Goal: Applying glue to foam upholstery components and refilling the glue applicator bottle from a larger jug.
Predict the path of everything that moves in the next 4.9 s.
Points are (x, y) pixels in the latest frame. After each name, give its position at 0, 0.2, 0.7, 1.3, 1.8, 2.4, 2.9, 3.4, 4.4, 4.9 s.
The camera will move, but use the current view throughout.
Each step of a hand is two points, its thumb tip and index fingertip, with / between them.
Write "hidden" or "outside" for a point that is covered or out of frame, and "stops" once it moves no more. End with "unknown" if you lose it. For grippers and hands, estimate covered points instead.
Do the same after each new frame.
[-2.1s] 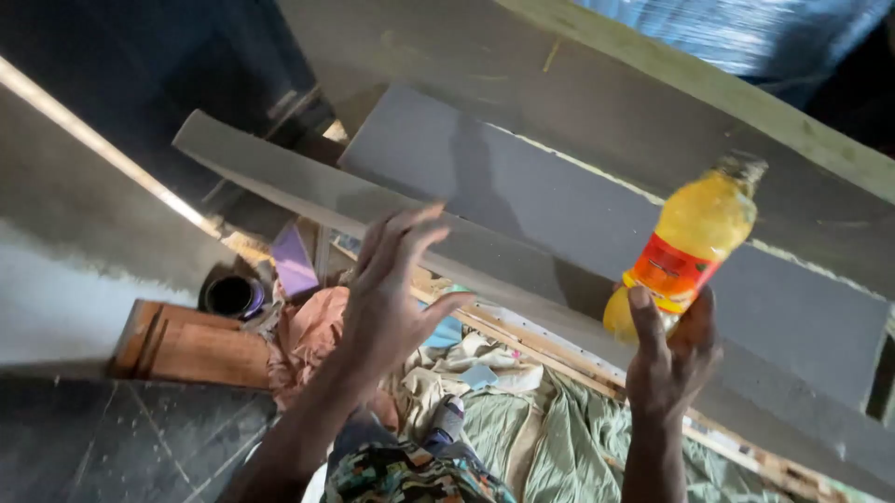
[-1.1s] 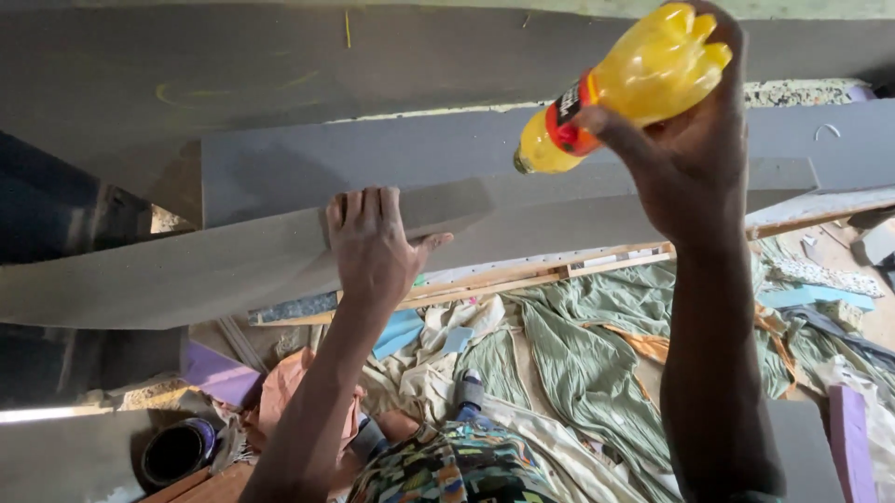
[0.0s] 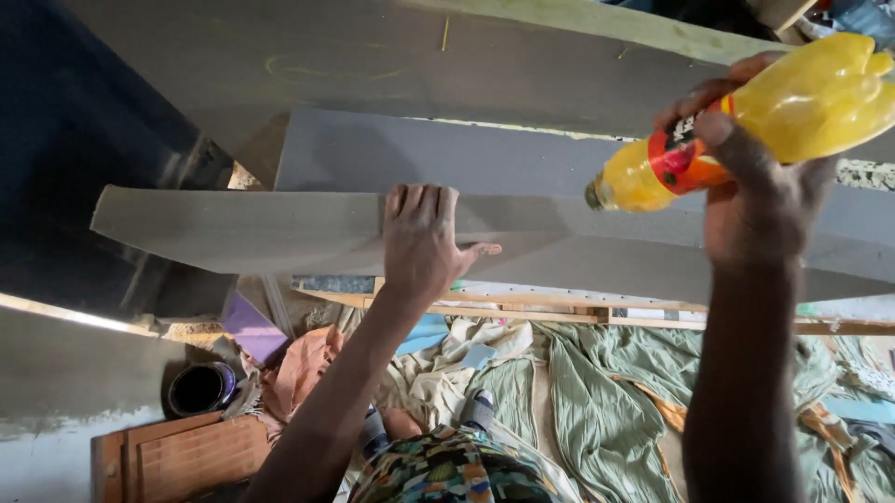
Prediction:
yellow plastic glue bottle with red label: (741, 129) (740, 126) (683, 121) (608, 155) (639, 158) (823, 187) (650, 146) (662, 176) (890, 191) (892, 186)
long grey foam panel: (510, 245) (507, 242) (507, 245) (503, 244) (506, 245) (518, 246) (514, 243) (513, 242) (535, 242) (533, 240)
left hand: (503, 256)/(447, 204) (503, 255)/(447, 208) (499, 256)/(449, 211) (485, 261)/(450, 203) (488, 261)/(450, 206) (498, 262)/(451, 217) (486, 266)/(447, 212) (486, 261)/(451, 204) (525, 269)/(493, 212) (523, 266)/(490, 211)
right hand: (705, 123)/(734, 82) (739, 82)/(717, 100) (651, 91)/(644, 95) (573, 143)/(610, 113) (603, 139)/(656, 111) (823, 146)/(867, 151) (617, 126)/(669, 106) (621, 158)/(678, 133) (829, 176)/(850, 166) (850, 165)/(873, 163)

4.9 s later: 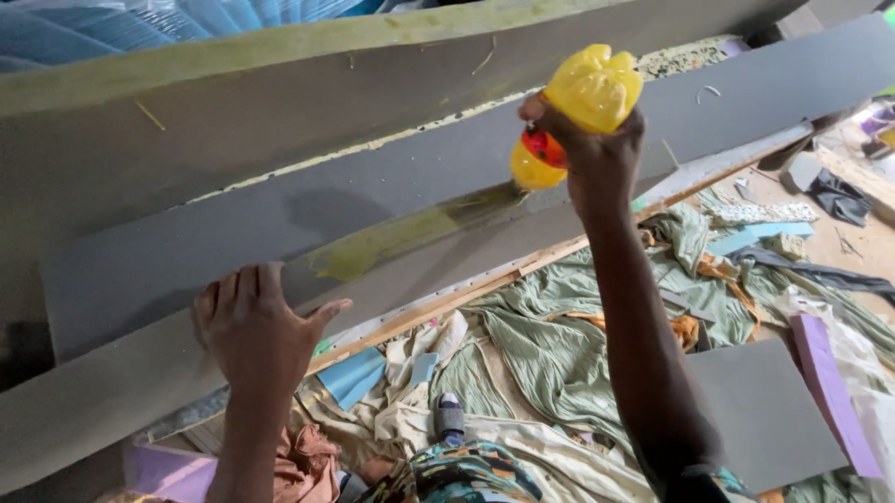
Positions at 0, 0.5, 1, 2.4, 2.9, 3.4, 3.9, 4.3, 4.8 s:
yellow plastic glue bottle with red label: (576, 115) (623, 97) (643, 126) (686, 90) (729, 115) (509, 155) (433, 175) (480, 130) (367, 199)
left hand: (345, 310)/(273, 279) (345, 309)/(274, 279) (344, 305)/(266, 277) (347, 303)/(266, 272) (349, 303)/(273, 269) stops
right hand: (535, 111)/(557, 98) (586, 83)/(625, 63) (620, 112)/(615, 107) (657, 70)/(696, 65) (694, 87)/(717, 92) (456, 137)/(489, 123) (381, 172)/(417, 152) (435, 102)/(458, 112) (315, 179)/(342, 172)

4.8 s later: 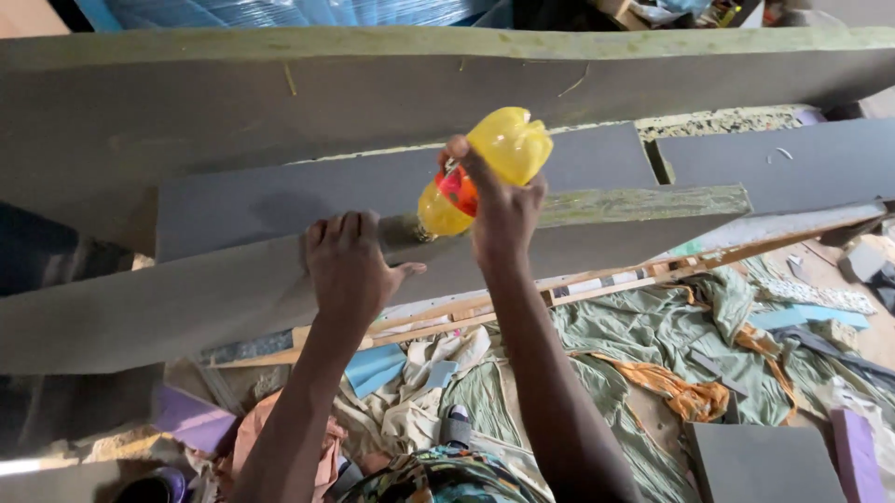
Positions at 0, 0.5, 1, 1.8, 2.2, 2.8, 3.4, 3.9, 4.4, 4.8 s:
yellow plastic glue bottle with red label: (482, 170) (495, 182) (489, 186) (458, 191) (467, 198) (425, 186) (426, 174) (471, 181) (466, 189) (466, 189)
long grey foam panel: (413, 260) (426, 266) (494, 260) (422, 271) (422, 271) (464, 274) (452, 272) (450, 267) (458, 264) (458, 257)
left hand: (412, 274)/(370, 224) (327, 304)/(298, 255) (407, 302)/(377, 252) unknown
right hand: (448, 143)/(464, 145) (457, 158)/(480, 146) (446, 171)/(484, 154) (401, 182)/(447, 162) (419, 188)/(452, 176) (372, 175)/(422, 154) (373, 149)/(436, 143) (463, 153)/(500, 153) (414, 161)/(478, 161) (428, 170)/(479, 172)

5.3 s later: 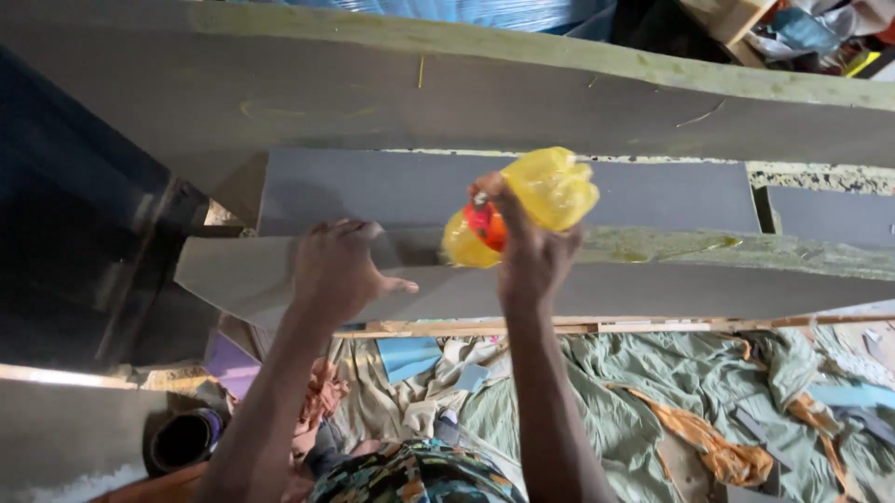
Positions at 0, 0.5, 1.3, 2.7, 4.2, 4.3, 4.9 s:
yellow plastic glue bottle with red label: (517, 207) (608, 313) (531, 219) (529, 258) (332, 237) (352, 223) (250, 214)
long grey foam panel: (573, 274) (521, 266) (538, 281) (561, 295) (516, 294) (510, 289) (492, 286)
left hand: (409, 289)/(380, 235) (409, 286)/(381, 234) (413, 297)/(382, 246) (269, 328)/(251, 279) (289, 328)/(261, 283) stops
right hand: (484, 180)/(508, 171) (654, 306)/(629, 292) (498, 184)/(518, 191) (493, 251)/(558, 244) (296, 234)/(344, 206) (324, 219)/(363, 195) (198, 223)/(253, 182)

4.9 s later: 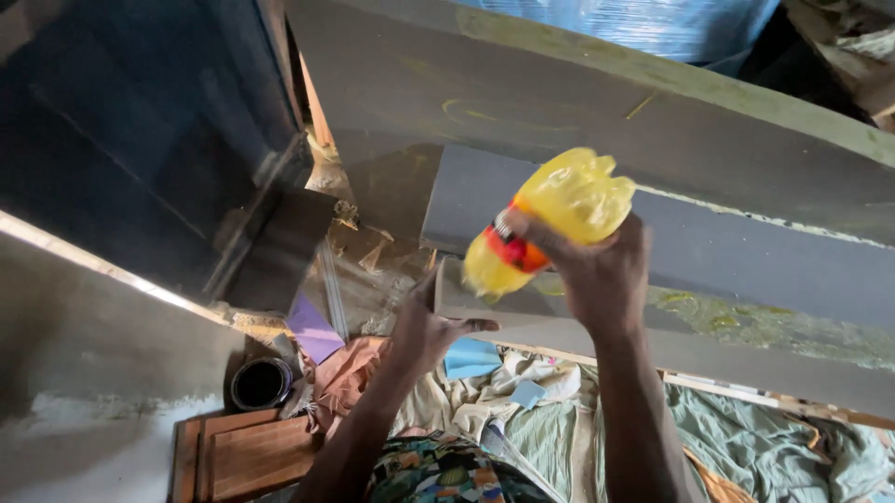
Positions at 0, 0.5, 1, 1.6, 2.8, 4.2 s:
yellow plastic glue bottle with red label: (545, 224) (484, 212) (580, 237) (683, 248) (696, 254) (582, 225)
long grey foam panel: (727, 335) (712, 325) (724, 331) (730, 330) (740, 324) (693, 323)
left hand: (493, 324)/(470, 275) (494, 316)/(471, 276) (494, 321)/(466, 276) (494, 325)/(463, 272) (506, 321)/(476, 272) (509, 334)/(472, 268)
right hand: (501, 223)/(547, 194) (467, 222)/(499, 205) (539, 237)/(579, 230) (655, 234)/(689, 231) (680, 212)/(717, 229) (579, 199)/(644, 213)

